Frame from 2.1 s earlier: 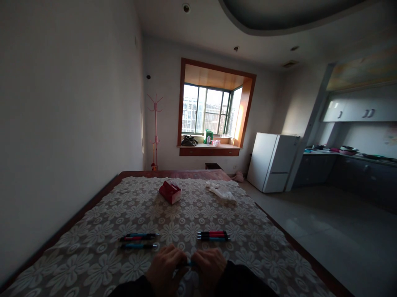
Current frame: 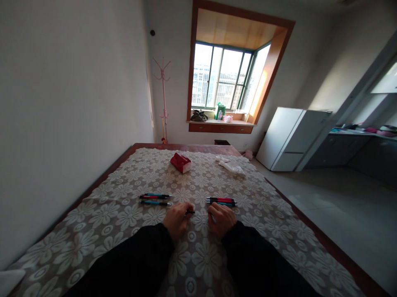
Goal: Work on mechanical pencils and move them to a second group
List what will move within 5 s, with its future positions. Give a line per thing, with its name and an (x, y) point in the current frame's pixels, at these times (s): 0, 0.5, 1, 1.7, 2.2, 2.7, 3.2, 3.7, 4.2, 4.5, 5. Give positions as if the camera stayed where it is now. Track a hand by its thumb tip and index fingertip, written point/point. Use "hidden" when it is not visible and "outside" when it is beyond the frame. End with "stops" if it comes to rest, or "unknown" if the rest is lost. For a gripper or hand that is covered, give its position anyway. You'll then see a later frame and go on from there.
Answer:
black pencil grip with metal tip: (190, 212) (193, 215) (191, 216) hidden hidden hidden hidden (190, 213) (190, 213) (190, 216) (191, 221)
left hand: (189, 215)/(193, 213) (193, 218)/(197, 215) (194, 218)/(196, 209) (191, 216)/(196, 218) (194, 220)/(198, 221) (194, 221)/(198, 223) (198, 219)/(201, 219) outside outside (206, 233)/(206, 227) (195, 224)/(195, 224)
right hand: (209, 214)/(209, 217) (201, 222)/(205, 217) (211, 213)/(207, 209) (207, 217)/(202, 217) (206, 216)/(201, 216) (205, 217)/(201, 217) (203, 216)/(199, 216) (204, 216)/(199, 217) (208, 217)/(201, 219) (214, 217)/(202, 217) (215, 215)/(211, 215)

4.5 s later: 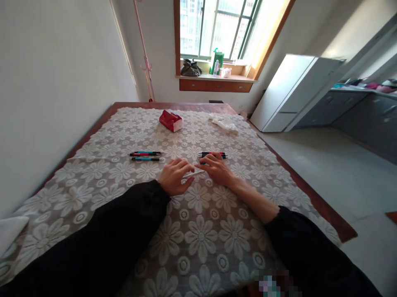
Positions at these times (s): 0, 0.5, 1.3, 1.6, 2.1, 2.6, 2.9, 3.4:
left hand: (197, 179)/(197, 175) (187, 174)/(187, 174) stops
right hand: (205, 167)/(194, 168) (206, 165)/(202, 166) (210, 170)/(209, 171) (209, 170)/(207, 171) stops

